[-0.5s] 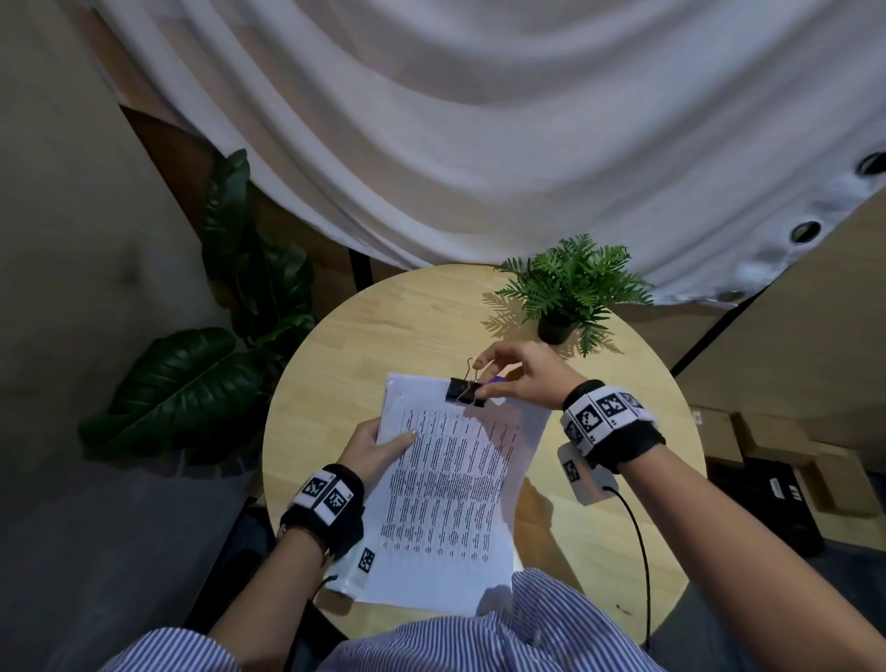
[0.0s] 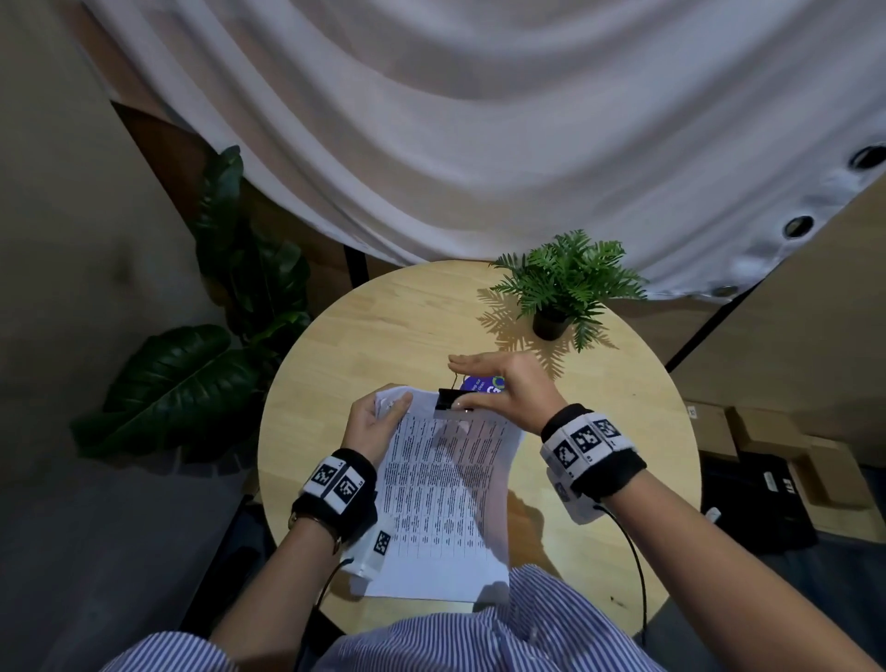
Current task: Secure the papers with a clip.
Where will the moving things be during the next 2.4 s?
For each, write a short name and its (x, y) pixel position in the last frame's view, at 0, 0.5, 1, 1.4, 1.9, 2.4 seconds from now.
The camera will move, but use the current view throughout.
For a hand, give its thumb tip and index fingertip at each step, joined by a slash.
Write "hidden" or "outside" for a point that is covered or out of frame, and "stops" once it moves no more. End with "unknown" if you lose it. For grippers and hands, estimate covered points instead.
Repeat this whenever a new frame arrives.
stack of printed white papers: (439, 492) (455, 488) (452, 486) (434, 446) (361, 391) (357, 390)
black binder clip: (451, 399) (474, 401) (466, 390) (445, 364) (372, 321) (373, 321)
left hand: (415, 390)/(419, 395) (425, 392)/(432, 396) (391, 500)/(386, 495) (367, 485)/(357, 466) (312, 438)/(287, 413) (307, 438)/(280, 410)
right hand: (455, 402)/(452, 365) (462, 428)/(472, 406) (529, 464)/(557, 446) (467, 510)/(490, 504) (398, 449)/(420, 430) (370, 464)/(399, 433)

